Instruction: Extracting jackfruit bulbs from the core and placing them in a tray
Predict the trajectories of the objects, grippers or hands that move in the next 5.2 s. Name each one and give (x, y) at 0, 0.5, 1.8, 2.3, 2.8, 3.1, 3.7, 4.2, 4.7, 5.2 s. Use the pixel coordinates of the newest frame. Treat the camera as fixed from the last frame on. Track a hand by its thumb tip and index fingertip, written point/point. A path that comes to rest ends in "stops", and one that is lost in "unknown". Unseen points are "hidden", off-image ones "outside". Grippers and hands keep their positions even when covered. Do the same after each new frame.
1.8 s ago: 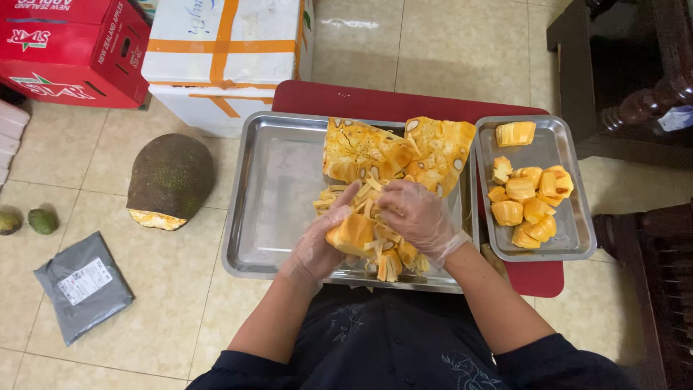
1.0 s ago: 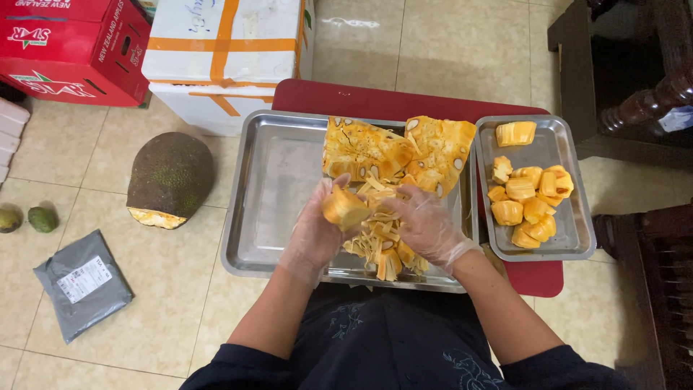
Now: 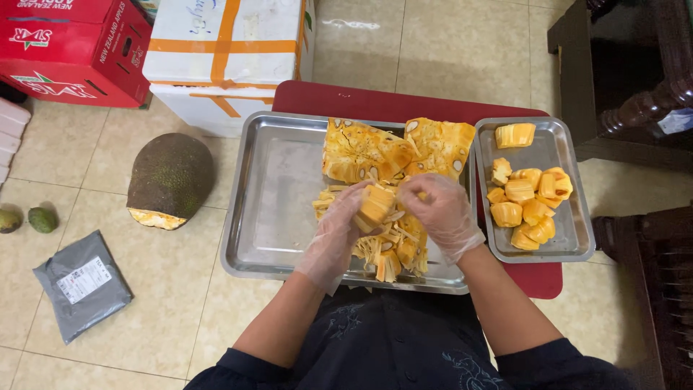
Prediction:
large yellow jackfruit bulb: (375, 207) (383, 204) (587, 196) (574, 221) stops
small slim jackfruit bulb: (388, 266) (388, 266) (388, 266) (388, 266) (388, 266) (388, 266) (383, 250) (382, 224) stops
left hand: (362, 192)/(371, 182) (376, 180)/(388, 181) (340, 200)/(342, 192) (349, 203)/(338, 194) (325, 203)/(318, 193) (343, 238)/(344, 241) (387, 266)/(377, 255) (389, 237)/(379, 216) (395, 240)/(389, 218) (397, 238)/(394, 216)
right hand: (397, 188)/(401, 196) (379, 228)/(408, 172) (578, 204)/(603, 191) (564, 227)/(594, 212) (394, 204)/(381, 178) (386, 210)/(384, 199) (415, 230)/(417, 212) (393, 237)/(391, 211) (398, 229)/(397, 215) (396, 235)/(398, 221)

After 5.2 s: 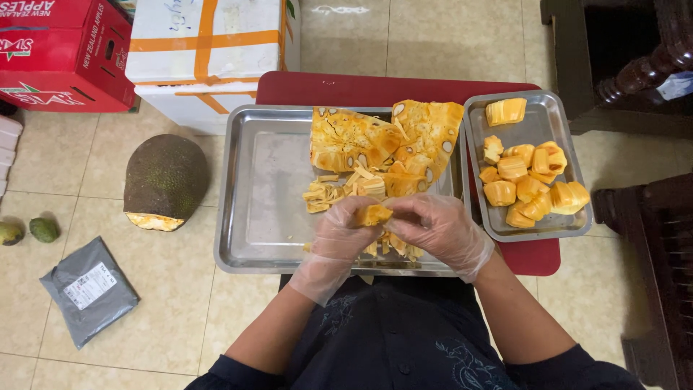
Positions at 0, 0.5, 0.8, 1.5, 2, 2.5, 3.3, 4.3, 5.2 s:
small slim jackfruit bulb: (374, 214) (375, 211) (360, 199) (356, 195) (367, 205) (371, 208) (360, 206) (366, 211) (368, 211)
left hand: (388, 225)/(384, 202) (386, 225)/(381, 198) (375, 200)/(362, 183) (347, 197)/(352, 170) (389, 228)/(375, 190) (388, 229)/(376, 185) (359, 221)/(354, 183) (365, 215)/(369, 185) (369, 219)/(367, 191)
right hand: (384, 222)/(384, 207) (396, 215)/(396, 206) (412, 201)/(412, 193) (389, 201)/(387, 186) (376, 206)/(380, 203) (378, 206)/(381, 204) (416, 194)/(416, 196) (390, 215)/(387, 215) (389, 218)/(387, 219)

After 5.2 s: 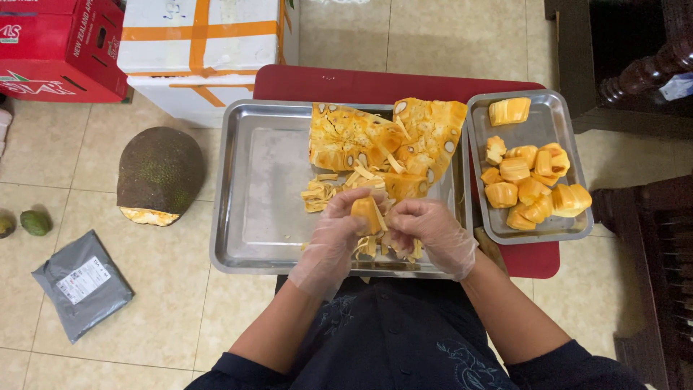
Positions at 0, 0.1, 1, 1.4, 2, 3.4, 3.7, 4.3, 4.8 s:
small slim jackfruit bulb: (368, 214) (365, 212) (374, 216) (375, 215) (350, 202) (361, 207) (369, 214) (375, 228) (368, 219)
left hand: (369, 223)/(367, 194) (365, 220)/(362, 190) (385, 229)/(376, 199) (385, 224)/(376, 196) (349, 208)/(338, 180) (355, 208)/(352, 183) (361, 207)/(366, 191) (367, 203)/(384, 201) (360, 204)/(369, 190)
right hand: (389, 222)/(387, 223) (388, 221)/(391, 215) (386, 212)/(384, 208) (387, 207)/(384, 206) (400, 208)/(401, 208) (398, 208)/(398, 211) (393, 209)/(385, 200) (388, 230)/(389, 230) (411, 193)/(416, 189)

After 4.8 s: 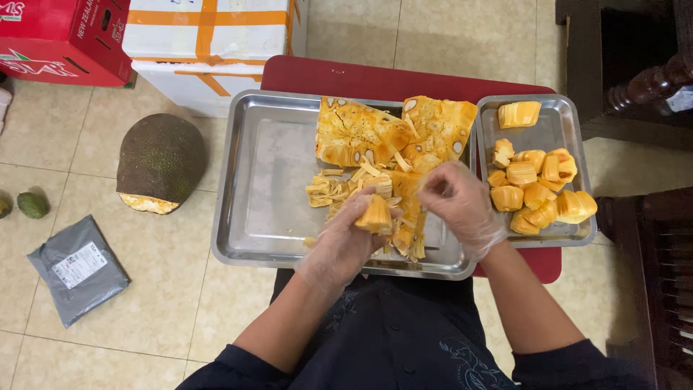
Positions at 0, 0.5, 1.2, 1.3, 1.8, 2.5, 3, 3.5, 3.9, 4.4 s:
right hand: (419, 190)/(424, 186) (383, 216)/(390, 208) (379, 224)/(386, 199) (383, 222)/(386, 204) (409, 180)/(414, 186) (380, 216)/(387, 215) (404, 192)/(405, 194) (382, 227)/(378, 203) (391, 223)/(383, 189) (407, 214)/(397, 190)

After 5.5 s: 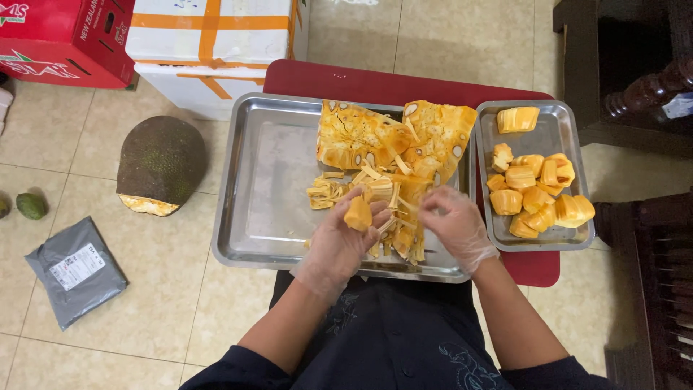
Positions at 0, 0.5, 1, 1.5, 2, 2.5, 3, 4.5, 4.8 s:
small slim jackfruit bulb: (358, 213) (365, 198) (435, 212) (538, 164) (529, 160) stops
jackfruit bulb wrapped in pale fibres: (379, 190) (379, 190) (379, 190) (379, 190) (380, 190) (367, 202) (360, 205) (384, 193) (377, 184)
small fibrous jackfruit piece: hidden hidden hidden hidden hidden hidden hidden (411, 181) (452, 184)
left hand: (350, 202)/(359, 191) (357, 196)/(357, 187) (415, 203)/(407, 197) (353, 197)/(354, 178) (375, 201)/(379, 181) (358, 212)/(357, 197) (356, 210)/(344, 198) (396, 213)/(388, 176) (376, 202)/(375, 167)
right hand: (416, 213)/(421, 214) (427, 228)/(422, 226) (436, 226)/(440, 215) (547, 178)/(566, 161) (528, 177)/(534, 163) (386, 228)/(379, 203) (373, 237)/(355, 212) (407, 188)/(411, 154) (449, 190)/(447, 162)

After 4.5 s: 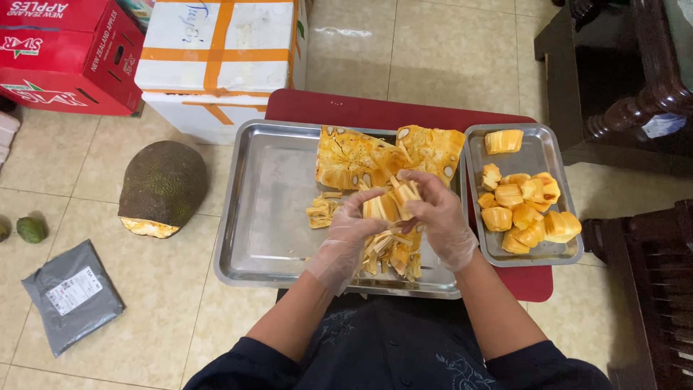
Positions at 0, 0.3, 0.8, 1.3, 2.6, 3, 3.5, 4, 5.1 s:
jackfruit bulb wrapped in pale fibres: (380, 209) (374, 201) (385, 196) (387, 204) (378, 219) (377, 219) (379, 216) (382, 221) (362, 202)
small fibrous jackfruit piece: (406, 198) (444, 201) (428, 256) stops
left hand: (393, 229)/(384, 194) (373, 219)/(372, 186) (379, 213)/(377, 183) (384, 221)/(383, 189) (386, 241)/(375, 200) (381, 243)/(371, 188) (387, 228)/(381, 186) (387, 244)/(391, 204) (375, 225)/(354, 184)
right hand: (402, 205)/(405, 173) (441, 206)/(439, 180) (411, 215)/(417, 198) (401, 215)/(401, 204) (389, 230)/(396, 231) (402, 221)/(394, 207) (383, 224)/(391, 212) (391, 226)/(392, 221) (419, 196)/(417, 194)

